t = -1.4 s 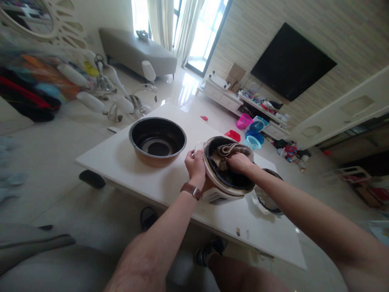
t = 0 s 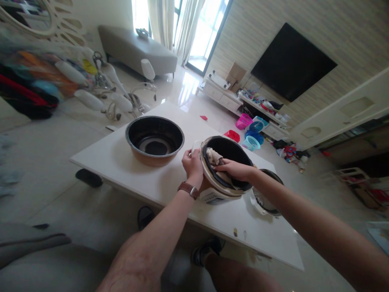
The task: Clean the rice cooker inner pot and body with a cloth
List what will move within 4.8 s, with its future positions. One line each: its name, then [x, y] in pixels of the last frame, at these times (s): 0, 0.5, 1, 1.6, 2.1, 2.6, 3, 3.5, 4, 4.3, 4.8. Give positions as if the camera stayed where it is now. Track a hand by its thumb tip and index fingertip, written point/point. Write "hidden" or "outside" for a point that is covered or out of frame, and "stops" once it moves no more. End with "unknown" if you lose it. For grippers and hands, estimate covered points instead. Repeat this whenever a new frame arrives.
beige cloth with brown pattern: [219, 165] [233, 144] [227, 154] [220, 165] [220, 165] [220, 165] [220, 165] [219, 163] [225, 156] [218, 159] [240, 136]
right hand: [212, 169]/[210, 165] [235, 147]/[233, 142] unknown

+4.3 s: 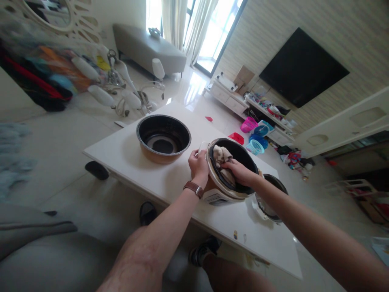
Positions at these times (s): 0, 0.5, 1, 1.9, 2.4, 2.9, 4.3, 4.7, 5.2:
beige cloth with brown pattern: [223, 161] [246, 140] [234, 175] [230, 175] [222, 151] [253, 145] [241, 152] [223, 159] [222, 169]
right hand: [219, 164]/[215, 163] [249, 157]/[246, 152] [239, 178]/[238, 180] [227, 178]/[224, 179] [219, 148]/[219, 143] [256, 143]/[254, 137] [245, 150]/[242, 147] [224, 168]/[216, 160] [221, 177]/[216, 174]

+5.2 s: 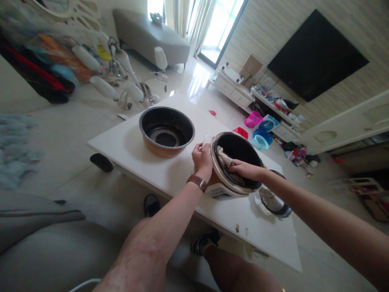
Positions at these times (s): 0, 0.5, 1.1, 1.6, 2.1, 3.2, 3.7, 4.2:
beige cloth with brown pattern: [227, 164] [230, 169] [280, 170] [340, 204] [259, 154] [252, 173] [251, 181] [251, 159]
left hand: [209, 144]/[208, 145] [209, 143]/[208, 145] [202, 142]/[198, 140] [278, 176]/[298, 201] [257, 148]/[257, 146] [247, 178]/[244, 180] [245, 184]/[238, 189] [251, 159]/[245, 158]
right hand: [225, 171]/[220, 168] [229, 176]/[223, 170] [301, 165]/[293, 156] outside/[385, 184] [323, 193]/[325, 189] [264, 182]/[260, 179] [269, 185]/[262, 190] [273, 192]/[264, 194]

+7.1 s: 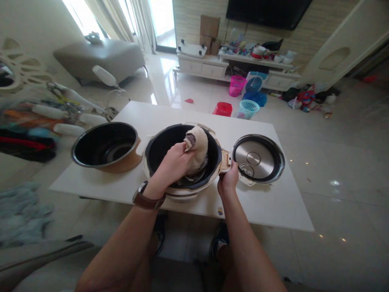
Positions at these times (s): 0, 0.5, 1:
beige cloth with brown pattern: [196, 149] [206, 163] [197, 139]
left hand: [195, 151]/[199, 151] [201, 173]/[201, 178] [188, 154]/[194, 154]

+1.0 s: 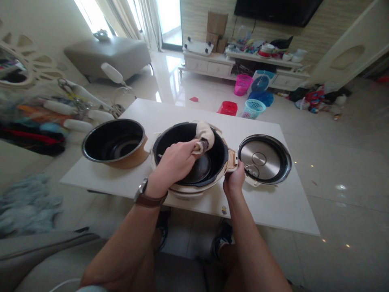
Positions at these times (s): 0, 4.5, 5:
beige cloth with brown pattern: [204, 138] [210, 156] [186, 161]
left hand: [195, 152]/[200, 153] [212, 155]/[217, 153] [175, 159]/[182, 156]
right hand: [237, 160]/[233, 160] [236, 166]/[230, 168] [235, 166]/[230, 169]

